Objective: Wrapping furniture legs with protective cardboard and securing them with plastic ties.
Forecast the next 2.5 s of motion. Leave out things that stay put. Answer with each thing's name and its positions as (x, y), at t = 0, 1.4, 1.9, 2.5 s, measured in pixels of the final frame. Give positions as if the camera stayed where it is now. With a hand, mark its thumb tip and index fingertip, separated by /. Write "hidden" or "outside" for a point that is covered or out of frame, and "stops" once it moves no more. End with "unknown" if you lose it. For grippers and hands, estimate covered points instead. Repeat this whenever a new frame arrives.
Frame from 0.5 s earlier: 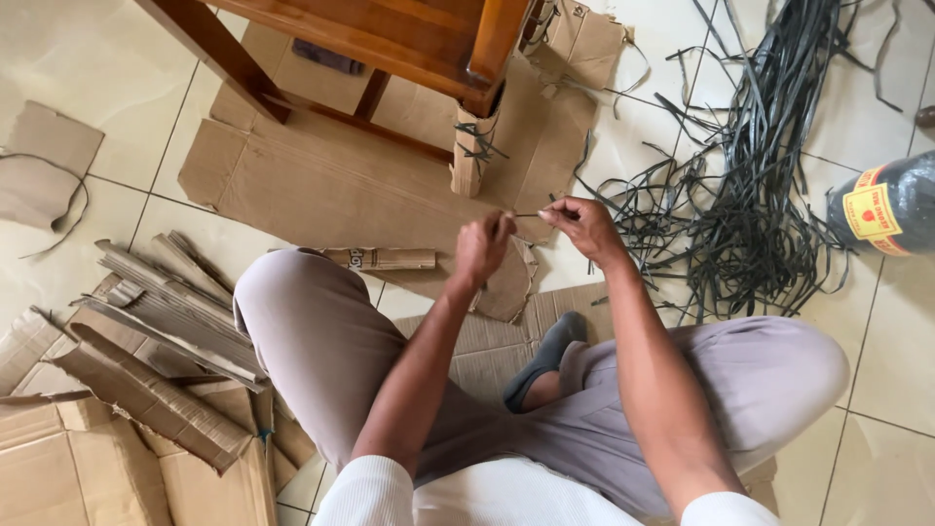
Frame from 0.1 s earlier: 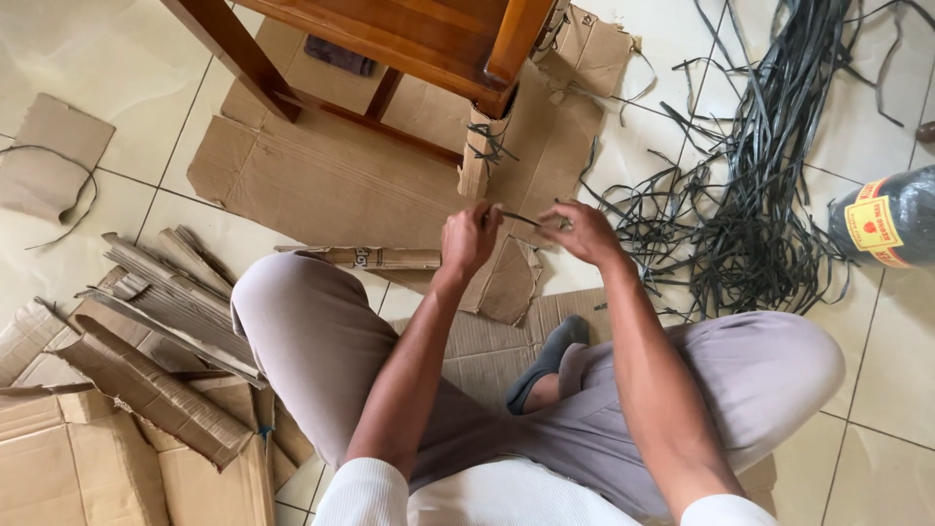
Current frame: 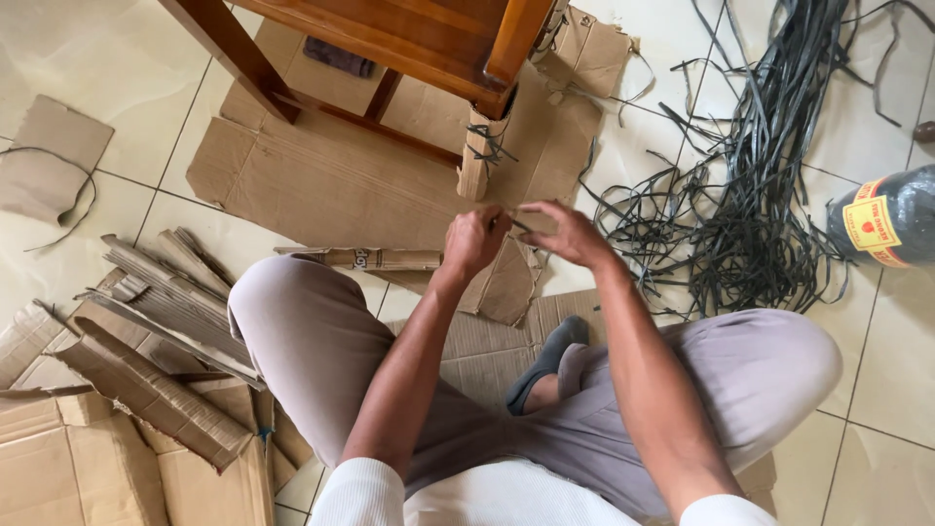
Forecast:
short black plastic tie: (519, 224) (467, 127) (461, 152) (471, 159)
left hand: (505, 211)/(503, 217) (448, 139)/(454, 118) (451, 156)/(451, 155) (457, 160)/(458, 162)
right hand: (520, 240)/(522, 212) (492, 113)/(491, 101) (504, 133)/(506, 136) (497, 160)/(495, 164)

